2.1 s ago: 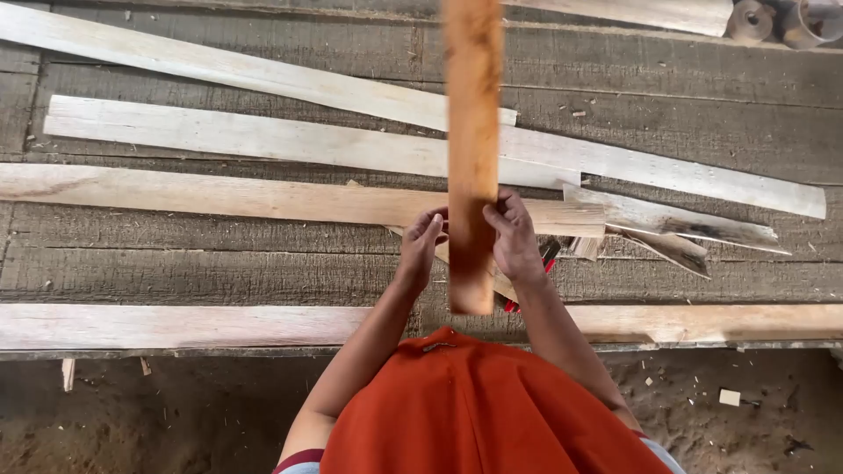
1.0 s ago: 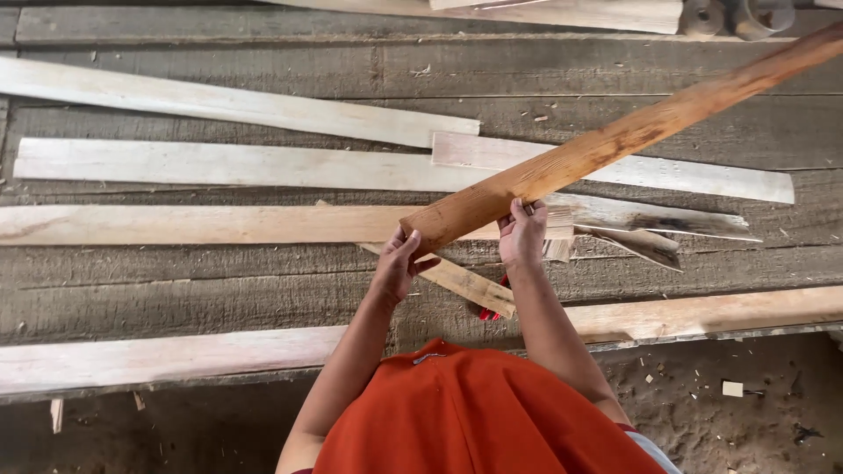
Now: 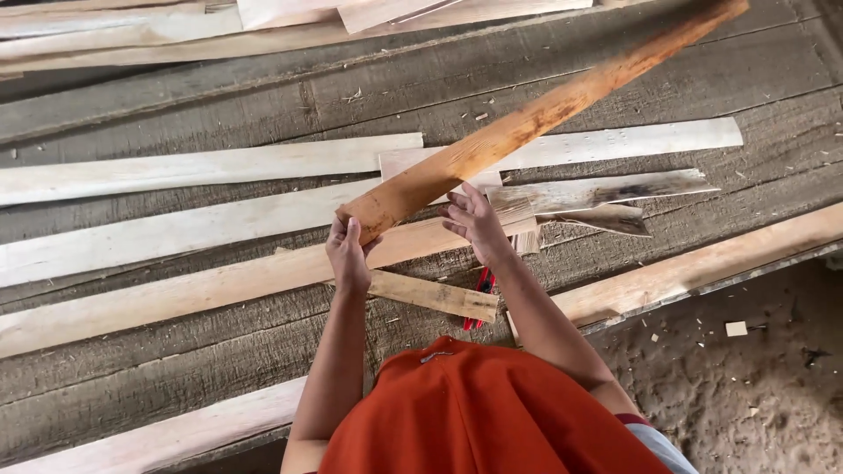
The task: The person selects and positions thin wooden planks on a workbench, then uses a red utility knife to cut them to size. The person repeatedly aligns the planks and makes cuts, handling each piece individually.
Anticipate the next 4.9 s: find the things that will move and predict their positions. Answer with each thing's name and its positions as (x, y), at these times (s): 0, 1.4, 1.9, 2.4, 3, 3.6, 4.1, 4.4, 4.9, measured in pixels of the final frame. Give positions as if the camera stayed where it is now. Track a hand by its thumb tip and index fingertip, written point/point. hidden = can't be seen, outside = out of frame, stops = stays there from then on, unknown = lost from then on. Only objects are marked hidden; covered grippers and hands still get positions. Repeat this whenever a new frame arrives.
orange-brown wooden plank: (547, 112) (582, 66) (587, 61) (576, 66) (574, 66) stops
left hand: (353, 220)/(350, 209) (413, 118)/(387, 115) (411, 98)/(389, 78) (389, 78)/(377, 75) (389, 89)/(376, 79) (393, 87)/(379, 77) stops
right hand: (450, 207)/(468, 183) (518, 108)/(516, 97) (493, 85)/(499, 63) (493, 80)/(499, 60) (489, 85)/(493, 60) (510, 71)/(529, 51) (514, 67)/(533, 47) (509, 71)/(531, 49) (508, 71)/(532, 48)

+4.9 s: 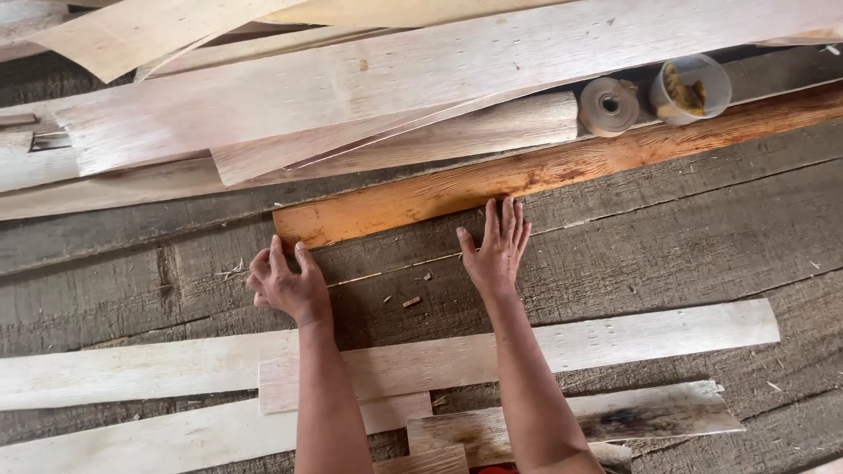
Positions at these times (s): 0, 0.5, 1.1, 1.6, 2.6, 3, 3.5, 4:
orange-brown wooden plank: (560, 165) (547, 167) (548, 167) (563, 162) (512, 153) stops
plain white wooden plank: (198, 436) (198, 436) (198, 436) (198, 436) (198, 436) (198, 436) (198, 436) outside
left hand: (301, 247)/(278, 238) (305, 243)/(275, 235) (317, 237)/(294, 220) (318, 236)/(295, 221) outside/(316, 468) outside outside outside
right hand: (458, 229)/(491, 199) (457, 227)/(491, 197) (461, 218)/(484, 182) (460, 218)/(477, 192) (368, 453)/(361, 434) (293, 452)/(283, 437) (240, 441)/(232, 386) outside

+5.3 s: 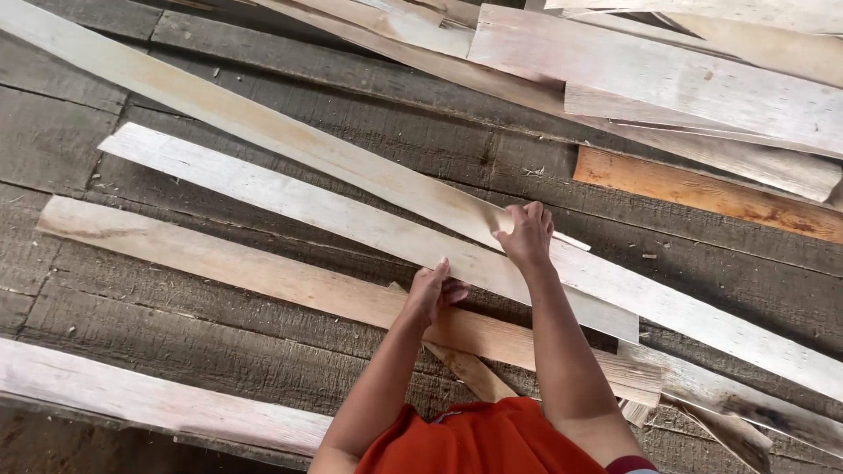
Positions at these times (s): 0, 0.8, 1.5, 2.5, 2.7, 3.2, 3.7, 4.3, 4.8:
long white plank with brown stains: (270, 128) (257, 141) (494, 111) (642, 248) (639, 241) (636, 213) (687, 251) (696, 263) (690, 259)
plain white wooden plank: (362, 224) (351, 238) stops
left hand: (446, 258)/(448, 269) (426, 254)/(419, 245) (441, 294)/(436, 258) (428, 314)/(456, 271) (434, 318)/(459, 274) (468, 305)/(460, 267) (426, 294)/(421, 277) (448, 296)/(450, 283) (451, 291)/(445, 271)
right hand: (497, 236)/(507, 213) (482, 282)/(504, 249) (458, 300)/(462, 294) (503, 293)/(515, 290) (510, 291)/(524, 282) (465, 328)/(463, 293) (556, 293)/(563, 283) (519, 311)/(508, 308) (474, 344)/(482, 321)

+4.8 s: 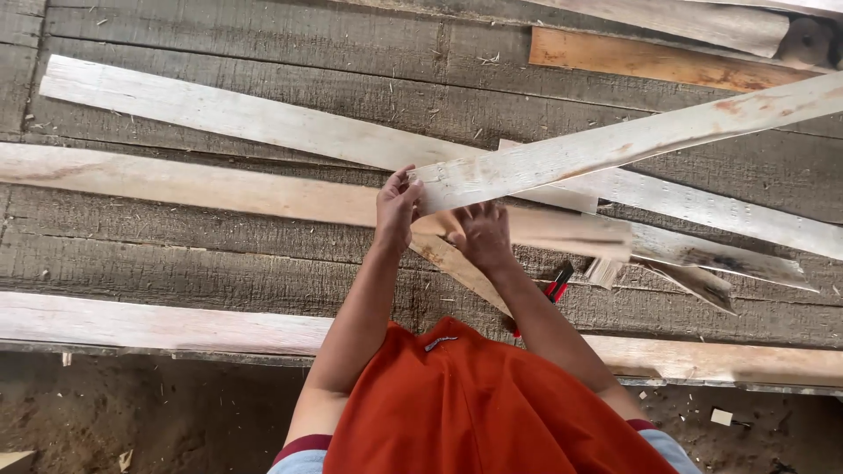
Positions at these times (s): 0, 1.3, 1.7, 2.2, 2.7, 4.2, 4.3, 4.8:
long white plank with brown stains: (652, 136) (601, 175) (476, 174) (369, 165) (277, 154) (246, 149) stops
left hand: (420, 181)/(413, 166) (400, 202)/(405, 191) (385, 182)/(399, 179) (346, 172)/(353, 166) (352, 164)/(341, 163) (403, 170)/(410, 180) (404, 170)/(410, 179) (403, 163)/(407, 170)
right hand: (451, 238)/(456, 214) (457, 193)/(462, 196) (476, 184)/(475, 189) (533, 167)/(524, 162) (513, 169)/(503, 167) (504, 168)/(497, 174) (503, 170)/(495, 173) (503, 164)/(499, 166)

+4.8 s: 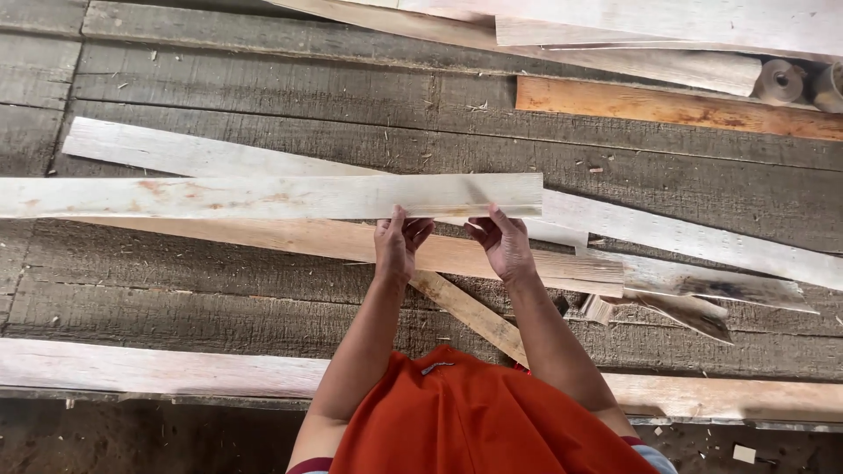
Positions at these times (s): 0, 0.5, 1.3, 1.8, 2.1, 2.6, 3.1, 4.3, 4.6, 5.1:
long white plank with brown stains: (244, 198) (246, 201) (240, 203) (236, 200) (244, 193) (244, 190) (246, 191) (282, 203) (287, 210) (286, 227)
long light tan wooden plank: (303, 236) (303, 236) (303, 236) (303, 236) (303, 236) (303, 236) (303, 236) (303, 236) (303, 236) (339, 199)
short tan wooden strip: (457, 303) (457, 303) (457, 303) (457, 303) (457, 303) (457, 303) (457, 303) (478, 305) (482, 311) (529, 228)
left hand: (396, 208)/(401, 213) (413, 210)/(417, 218) (411, 216)/(414, 223) (415, 214)/(417, 223) (407, 212)/(407, 219) (399, 208)/(399, 215) (392, 202)/(393, 215) (425, 227)/(414, 220) (435, 235)/(426, 229) (442, 256)/(434, 251)
right hand: (491, 208)/(487, 209) (489, 212)/(485, 214) (526, 193)/(515, 198) (526, 198)/(518, 203) (518, 186)/(512, 190) (519, 200)/(519, 191) (519, 206)/(518, 192) (439, 309)/(446, 273) (447, 301)/(442, 273) (494, 274)/(498, 276)

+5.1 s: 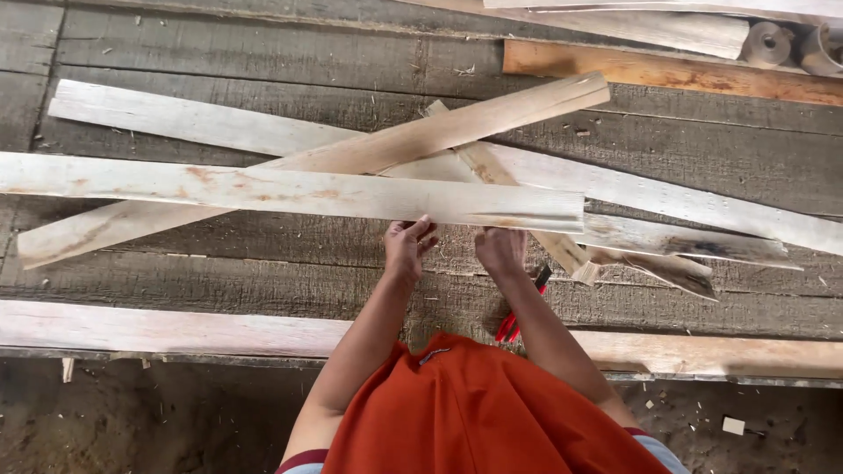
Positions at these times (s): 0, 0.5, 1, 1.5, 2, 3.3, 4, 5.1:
long white plank with brown stains: (270, 190) (297, 201) (294, 214) (272, 241) (272, 250) (280, 245) (275, 243) (288, 242)
short tan wooden strip: (511, 188) (515, 192) (515, 192) (515, 192) (503, 181) (492, 244) (476, 228) (456, 240)
red utility knife: (520, 309) (545, 328) (599, 348) (638, 314) (557, 204) (516, 247) (480, 240) (480, 309)
left hand: (427, 220)/(420, 217) (440, 245)/(438, 207) (439, 249)/(451, 209) (431, 253)/(433, 215) (433, 264)/(440, 234) (431, 216)/(423, 187) (425, 188)/(427, 169) (455, 261)/(446, 221)
right hand: (481, 243)/(486, 246) (512, 290)/(533, 275) (511, 275)/(513, 268) (553, 272)/(556, 263) (516, 211)/(524, 196) (461, 231)/(490, 220) (455, 244)/(480, 232) (445, 298)/(466, 268)

